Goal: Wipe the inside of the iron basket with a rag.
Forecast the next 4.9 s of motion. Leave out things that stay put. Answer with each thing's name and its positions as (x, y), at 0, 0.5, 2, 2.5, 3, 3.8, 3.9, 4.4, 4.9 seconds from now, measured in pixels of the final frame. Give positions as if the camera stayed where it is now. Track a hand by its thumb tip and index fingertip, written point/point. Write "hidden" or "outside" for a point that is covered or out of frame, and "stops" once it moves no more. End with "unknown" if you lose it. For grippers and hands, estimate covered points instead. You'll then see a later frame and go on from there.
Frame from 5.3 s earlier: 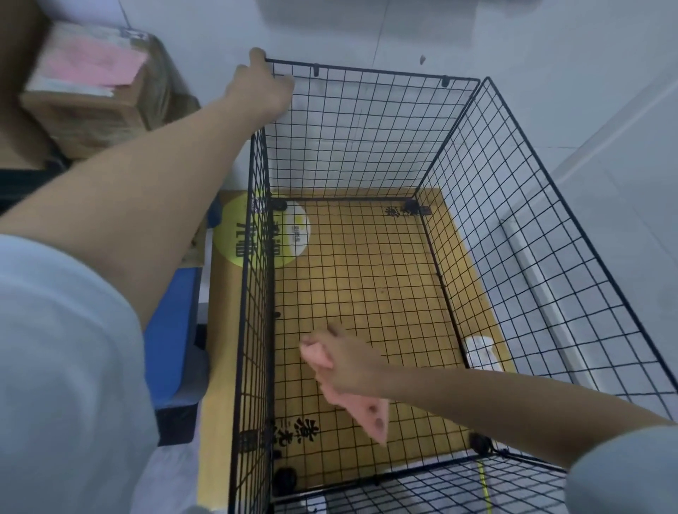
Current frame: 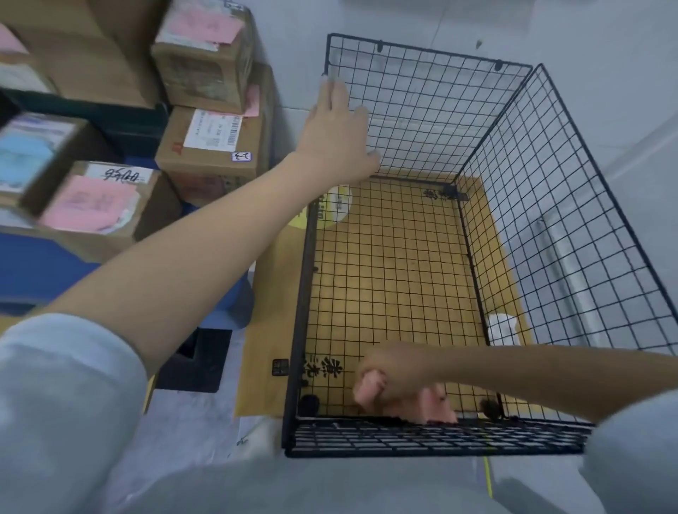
black wire basket: (424, 270) (422, 268) hidden (442, 216) (413, 203) (414, 193) (414, 192) (412, 197) (407, 196)
pink rag: (405, 403) (364, 388) hidden hidden (297, 199) (296, 135) (292, 135) (294, 206) (298, 218)
left hand: (375, 148)/(356, 113) (371, 135)/(351, 110) unknown
right hand: (374, 392)/(372, 396) (334, 391)/(316, 374) unknown

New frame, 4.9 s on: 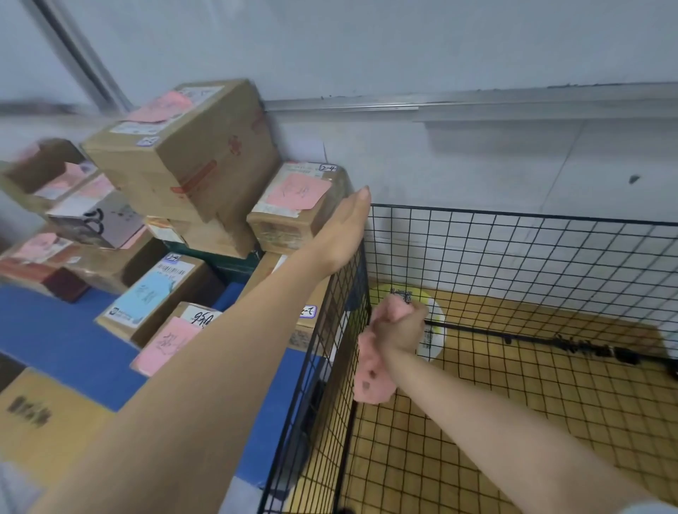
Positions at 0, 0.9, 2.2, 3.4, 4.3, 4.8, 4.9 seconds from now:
black wire basket: (509, 387) (513, 391) (510, 399) (509, 395) (512, 405) (502, 402) (507, 400)
pink rag: (374, 358) (362, 312) (347, 348) (362, 444) (356, 484) (351, 507) (346, 503)
left hand: (364, 190)/(365, 189) (368, 193)/(366, 189) (372, 197)/(369, 203) (376, 196)/(368, 196) stops
right hand: (377, 319)/(411, 301) (371, 245)/(375, 240) (346, 274)/(354, 259) (348, 388)/(353, 362) (329, 454)/(327, 431) (320, 480)/(324, 440) (315, 472)/(318, 433)

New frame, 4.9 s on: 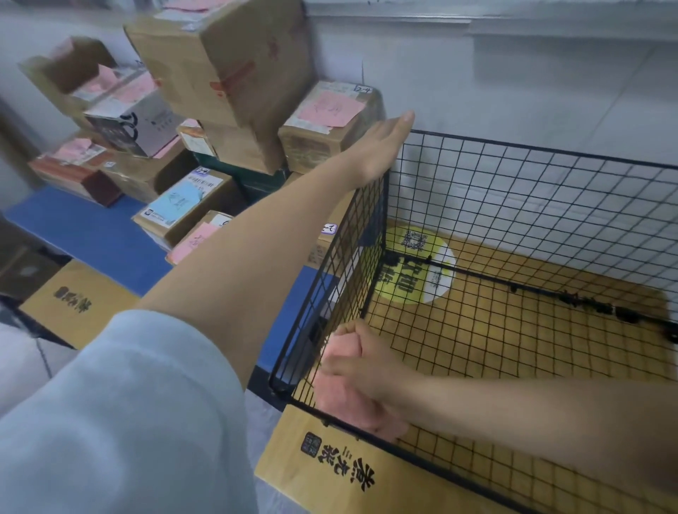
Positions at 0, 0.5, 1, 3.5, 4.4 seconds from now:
black wire basket: (503, 323) (508, 325) (505, 325) (557, 411) (549, 408)
pink rag: (345, 390) (313, 356) (363, 407) (409, 366) (421, 332)
left hand: (411, 117)/(398, 121) (413, 123)/(400, 123) (429, 152)/(400, 121) (533, 206)/(551, 142) (467, 184)/(441, 131)
right hand: (321, 364)/(327, 335) (287, 376)/(276, 316) (349, 412)/(337, 398) (395, 313)/(394, 300) (402, 278)/(415, 255)

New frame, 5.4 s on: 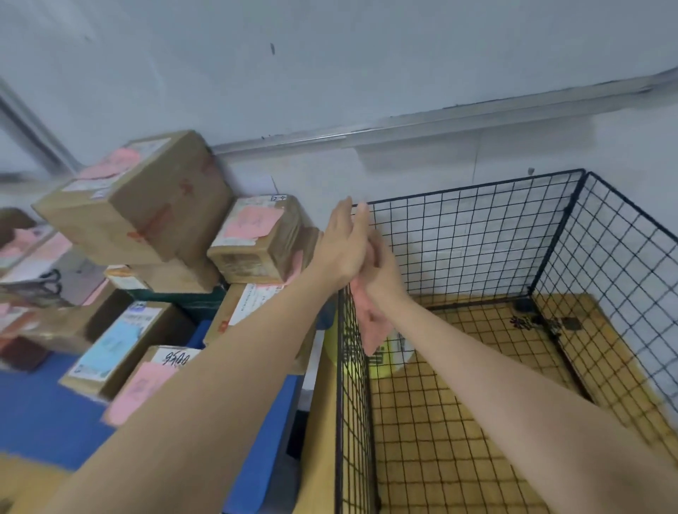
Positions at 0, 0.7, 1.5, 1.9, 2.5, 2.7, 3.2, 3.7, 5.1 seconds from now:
black wire basket: (493, 366) (478, 364) (496, 406) (487, 393) (514, 441) (522, 466) (509, 459) (504, 454) outside
pink rag: (370, 316) (382, 367) (374, 374) (386, 427) (382, 424) (380, 444) (381, 462) (372, 484) outside
left hand: (367, 201)/(350, 202) (366, 207)/(348, 197) (368, 205)/(347, 200) (365, 204)/(348, 199) (373, 218)/(354, 215) (378, 243)/(351, 234) (374, 279)/(343, 221) (381, 259)/(345, 218) (366, 360)/(337, 320)
right hand: (348, 241)/(345, 230) (375, 329)/(363, 330) (358, 303)/(350, 284) (373, 388)/(365, 381) (348, 366)/(358, 335) (344, 387)/(353, 340) (360, 440)/(350, 403) (358, 468)/(355, 432) outside

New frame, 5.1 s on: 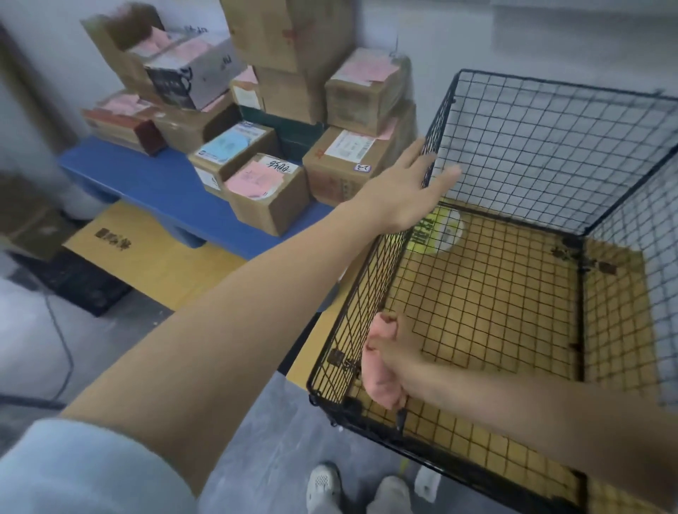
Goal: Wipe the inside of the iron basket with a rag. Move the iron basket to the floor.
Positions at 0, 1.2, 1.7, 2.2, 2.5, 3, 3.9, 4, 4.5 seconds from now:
black wire basket: (498, 302) (505, 313) (501, 308) (522, 308) (514, 307) (455, 287) (455, 287) (455, 287) (506, 267)
pink rag: (379, 362) (360, 380) (366, 374) (373, 366) (370, 360) (169, 196) (108, 230) (108, 230) hidden
left hand: (457, 167)/(432, 151) (452, 153)/(441, 149) (456, 164)/(434, 146) (457, 175)/(431, 147) (440, 174)/(429, 143) (251, 136)/(261, 113) (277, 129)/(290, 94) (332, 122)/(345, 87) (494, 152)/(473, 106)
right hand: (365, 342)/(376, 324) (346, 374)/(355, 347) unknown

